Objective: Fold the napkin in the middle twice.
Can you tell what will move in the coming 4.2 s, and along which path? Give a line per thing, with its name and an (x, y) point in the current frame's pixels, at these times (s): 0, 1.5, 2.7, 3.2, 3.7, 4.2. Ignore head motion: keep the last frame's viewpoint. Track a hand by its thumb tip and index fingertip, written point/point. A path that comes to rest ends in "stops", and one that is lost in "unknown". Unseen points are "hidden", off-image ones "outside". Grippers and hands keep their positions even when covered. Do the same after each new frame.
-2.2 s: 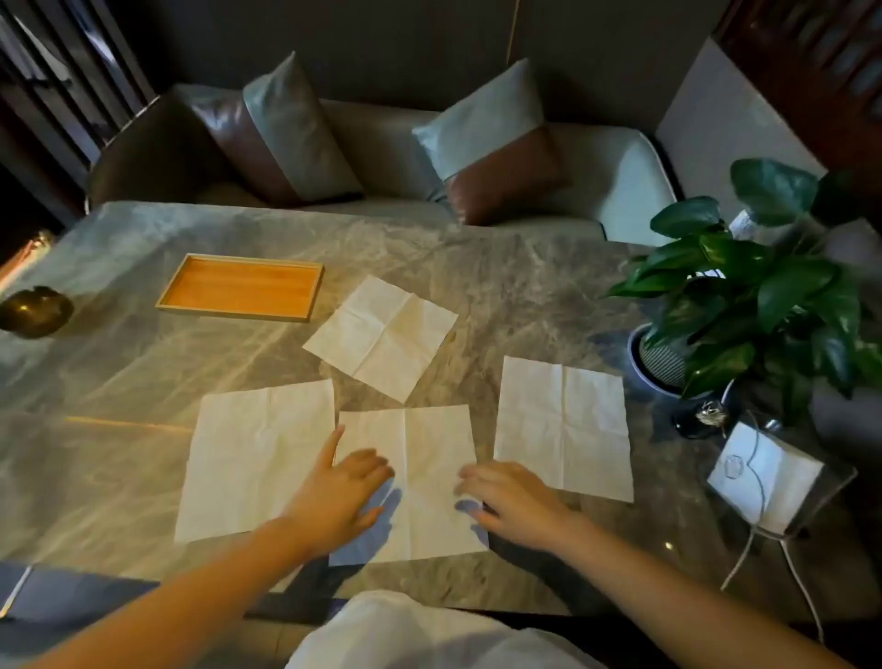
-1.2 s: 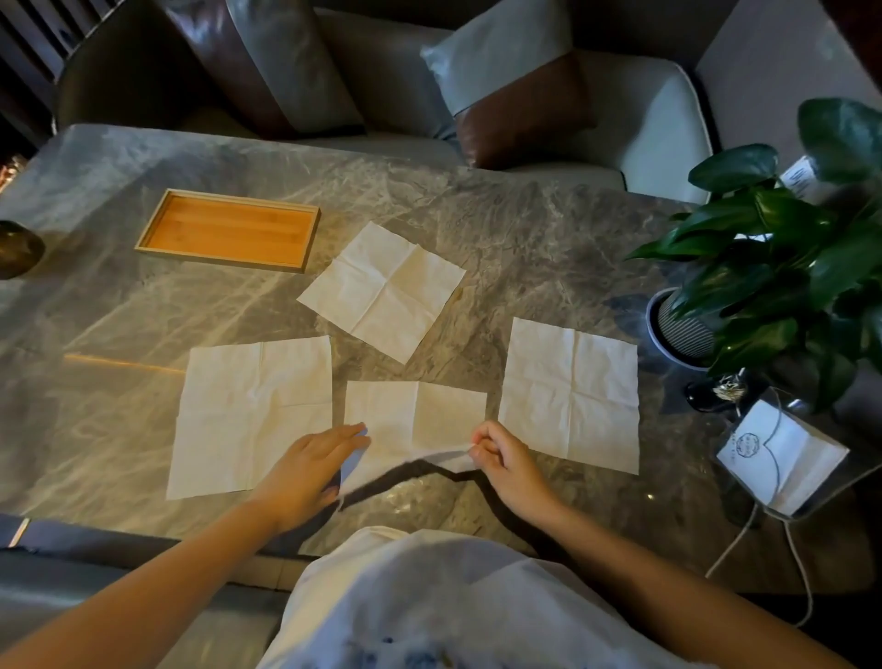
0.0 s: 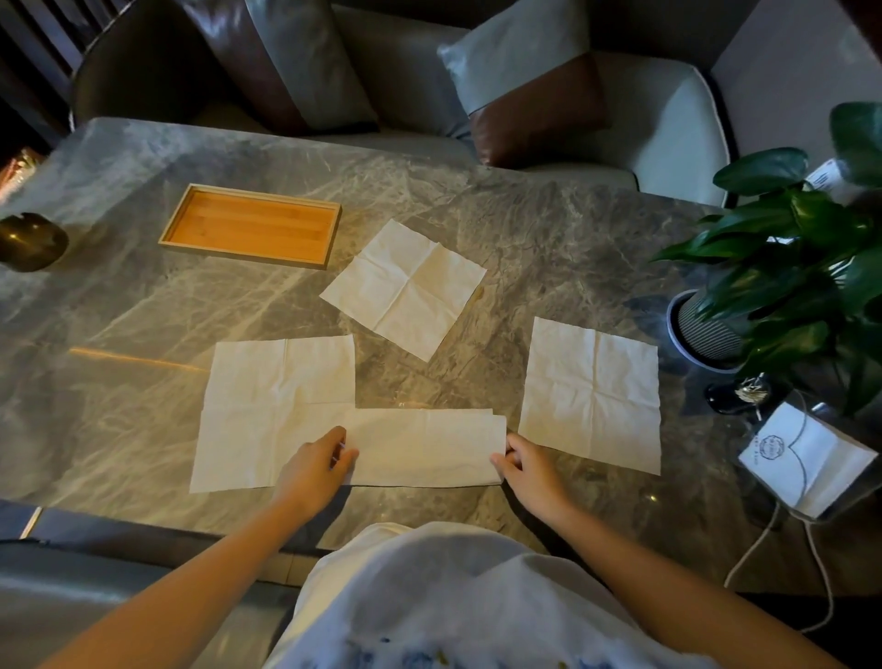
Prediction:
left hand: (351, 446)/(346, 456) (401, 500)/(405, 456) (388, 454)/(392, 457) (387, 440)/(386, 433) (391, 441)/(391, 412) (395, 456)/(400, 400)
right hand: (491, 454)/(496, 460) (451, 558)/(454, 512) (419, 505)/(448, 451) (445, 458)/(451, 473) (438, 464)/(449, 433) (442, 475)/(464, 423)

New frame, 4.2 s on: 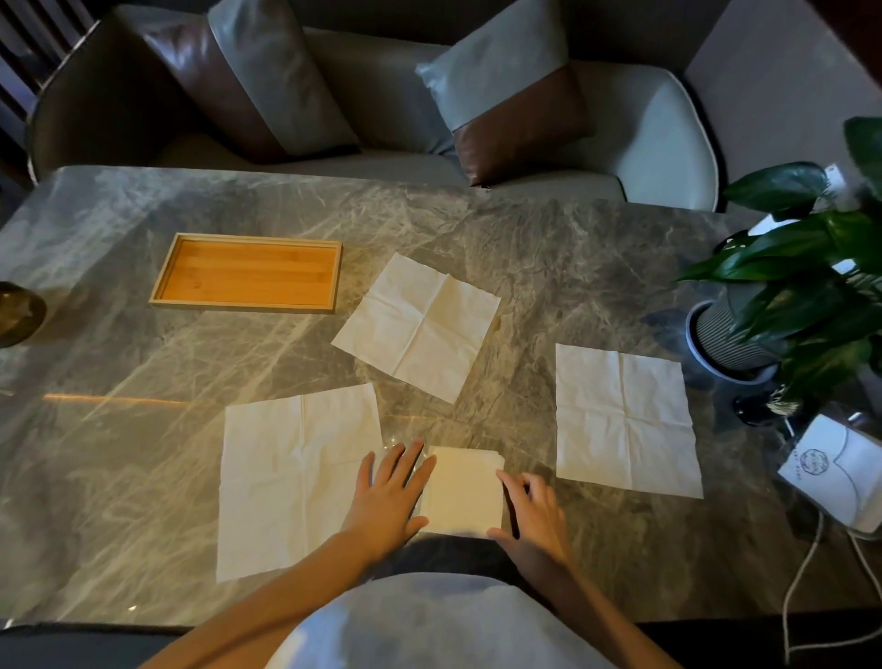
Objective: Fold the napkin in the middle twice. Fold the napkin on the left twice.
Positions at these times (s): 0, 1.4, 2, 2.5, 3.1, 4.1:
white paper napkin: (300, 475) (300, 475) (298, 492) (295, 503) (294, 515) (292, 516)
left hand: (433, 512)/(432, 450) (302, 559)/(271, 493) (278, 602)/(257, 534) (225, 545)/(239, 529) (220, 554)/(217, 560) (235, 545)/(205, 529)
right hand: (485, 525)/(500, 466) (403, 536)/(397, 485) (382, 526)/(375, 530) (372, 523)/(375, 503) (379, 507)/(380, 478) (373, 499)/(370, 463)

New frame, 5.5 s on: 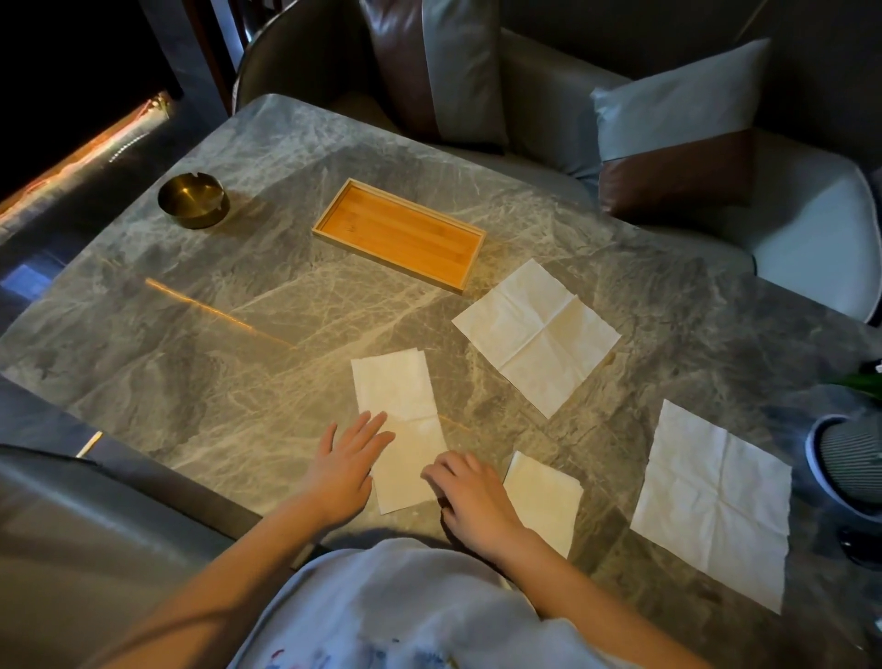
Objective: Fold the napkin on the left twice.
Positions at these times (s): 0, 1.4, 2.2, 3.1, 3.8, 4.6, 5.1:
white paper napkin: (401, 428) (413, 455) (410, 455) (412, 460) (419, 472) (474, 453) (529, 497)
left hand: (368, 465)/(391, 427) (366, 473)/(377, 459) (368, 474)/(374, 442) (382, 489)/(387, 437) (390, 486)/(383, 427) (452, 455)/(465, 449) (509, 487)/(508, 469)
right hand: (449, 497)/(424, 472) (444, 485)/(450, 479) (422, 497)/(414, 468) (441, 503)/(437, 497) (438, 502)/(442, 456) (506, 472)/(501, 471) (563, 524)/(567, 521)

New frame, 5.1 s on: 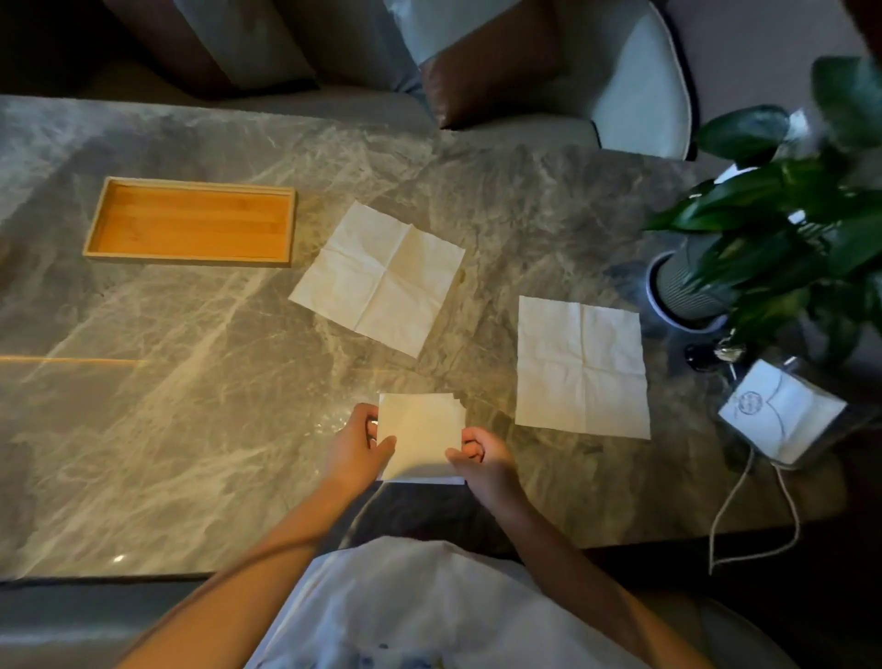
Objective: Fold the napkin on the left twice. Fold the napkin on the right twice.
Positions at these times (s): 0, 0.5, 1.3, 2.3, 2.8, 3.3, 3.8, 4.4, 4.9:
white paper napkin: (583, 366) (583, 366) (583, 366) (583, 366) (580, 391) (577, 399) (567, 407) (574, 415) (571, 420)
left hand: (391, 439)/(385, 422) (388, 444)/(387, 418) (392, 464)/(384, 425) (533, 441)/(521, 388) (542, 455)/(532, 404) (525, 428)/(534, 417) (513, 416)/(512, 420) (504, 420)/(508, 420) (556, 452)/(537, 404)
right hand: (448, 450)/(453, 445) (459, 453)/(462, 445) (452, 468)/(455, 435) (590, 449)/(598, 417) (627, 459)/(620, 450) (633, 429)/(637, 430) (629, 439)/(627, 438) (639, 449)/(650, 425) (617, 461)/(612, 432)

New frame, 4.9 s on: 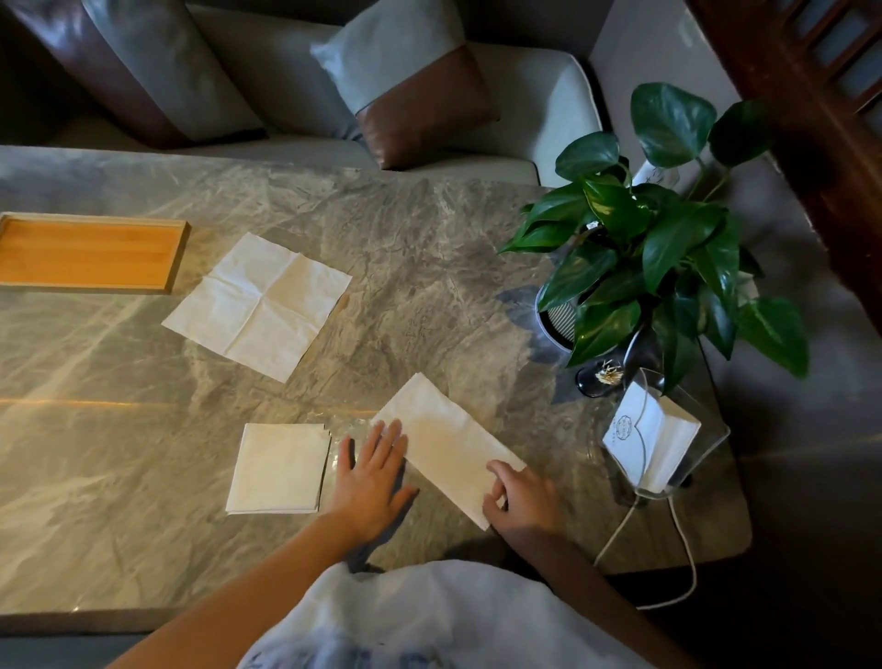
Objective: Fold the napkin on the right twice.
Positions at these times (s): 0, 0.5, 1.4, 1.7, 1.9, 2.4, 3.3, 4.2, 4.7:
white paper napkin: (448, 448) (433, 444) (431, 453) (434, 453) (446, 460) (443, 462) (435, 470) stops
left hand: (417, 482)/(405, 431) (406, 496)/(405, 452) (404, 478)/(410, 471) (408, 473)/(409, 475) (409, 471)/(403, 477) (404, 471)/(399, 482) (401, 472)/(394, 481) (409, 487)/(403, 455) (399, 496)/(400, 442)
right hand: (484, 492)/(487, 461) (476, 513)/(458, 481) (455, 500)/(457, 489) (467, 500)/(469, 489) (474, 494)/(476, 504) (471, 496)/(477, 508) (470, 501)/(478, 511) (475, 495)/(478, 480) (465, 501)/(459, 451)

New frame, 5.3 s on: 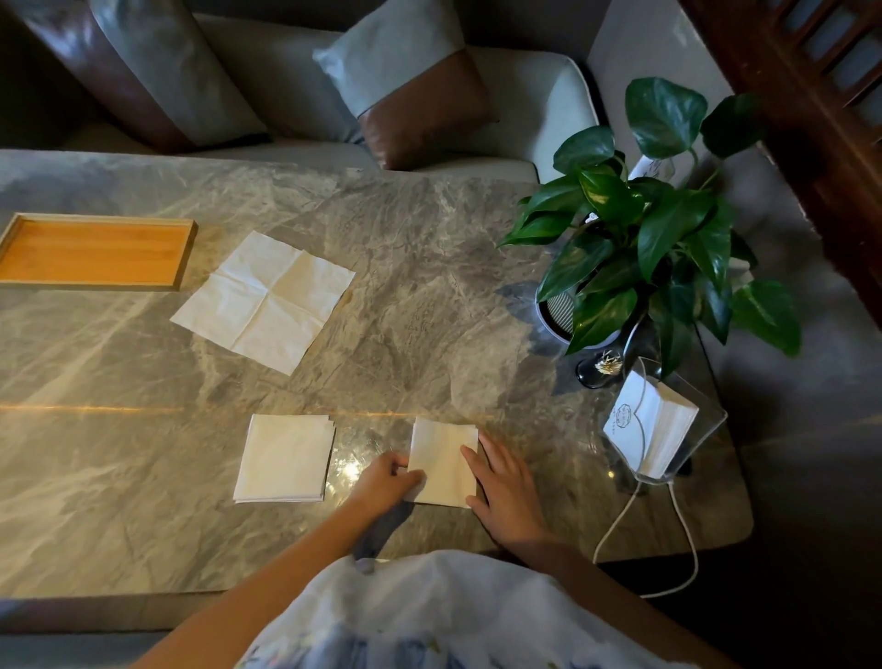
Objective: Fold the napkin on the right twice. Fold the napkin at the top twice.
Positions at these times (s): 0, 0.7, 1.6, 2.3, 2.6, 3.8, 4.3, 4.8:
white paper napkin: (442, 463) (423, 486) (289, 459) (289, 456) (278, 458) stops
white paper napkin: (263, 299) (263, 299) (263, 299) (263, 299) (263, 299) (263, 299) (239, 324) (176, 357)
left hand: (421, 473)/(415, 477) (383, 495)/(401, 488) (254, 477)/(257, 457) (241, 471)/(247, 442) (253, 483)/(271, 435) (169, 370)/(184, 341) (183, 381)/(187, 364) (106, 398)/(91, 395)
right hand: (469, 492)/(465, 441) (459, 501)/(469, 467) (324, 468)/(330, 460) (313, 466)/(334, 446) (287, 482)/(289, 435) (270, 407)/(272, 383) (277, 394)/(276, 368) (259, 377)/(227, 367)

